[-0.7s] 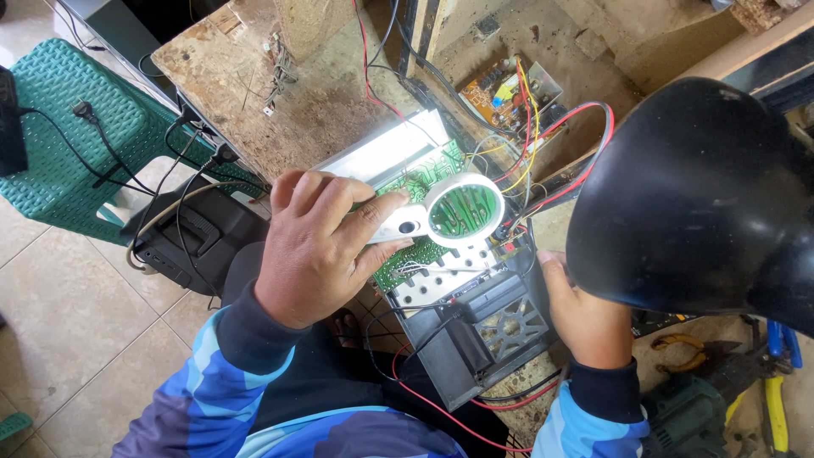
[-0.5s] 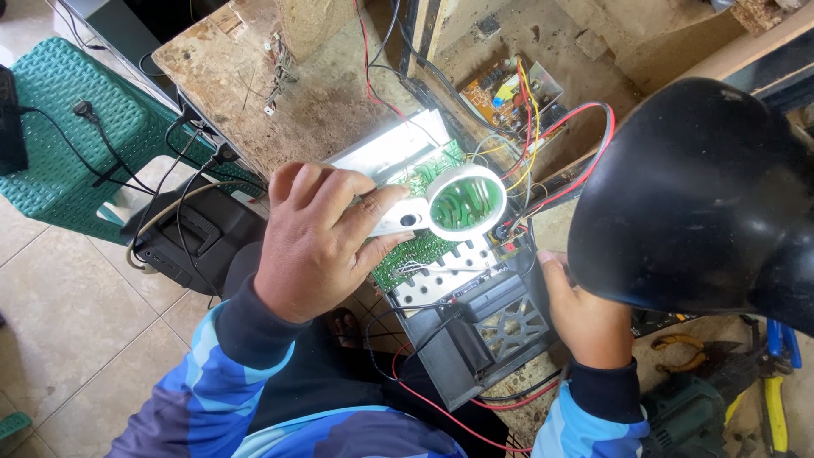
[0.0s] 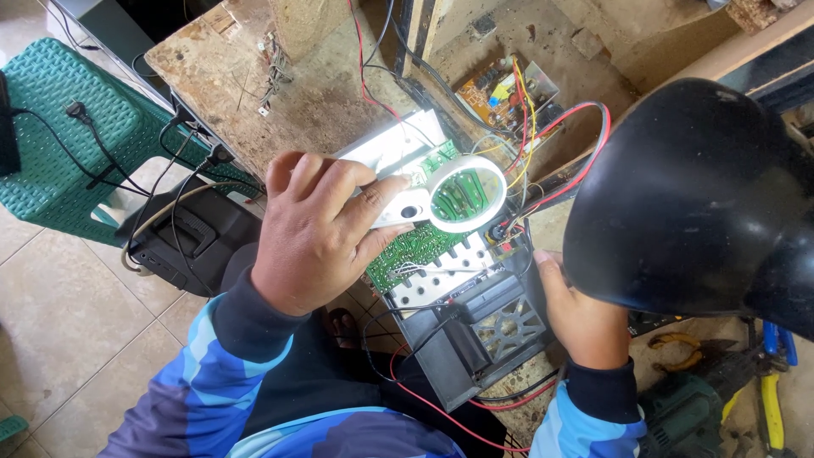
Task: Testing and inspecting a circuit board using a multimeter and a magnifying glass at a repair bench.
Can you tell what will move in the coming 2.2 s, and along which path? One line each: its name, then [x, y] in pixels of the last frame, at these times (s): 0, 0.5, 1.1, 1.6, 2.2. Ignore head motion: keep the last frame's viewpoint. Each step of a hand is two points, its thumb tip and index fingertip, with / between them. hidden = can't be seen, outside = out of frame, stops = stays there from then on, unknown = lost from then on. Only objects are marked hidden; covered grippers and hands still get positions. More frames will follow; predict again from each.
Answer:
white magnifying glass: [449, 198] [449, 198] [442, 197] [450, 217] [455, 225]
left hand: [413, 218]/[401, 180] [411, 218]/[397, 180] [408, 220]/[391, 180] [418, 239]/[404, 201] [423, 247]/[411, 209]
right hand: [540, 256]/[541, 253] [541, 256]/[539, 253] [540, 255]/[565, 222] stops

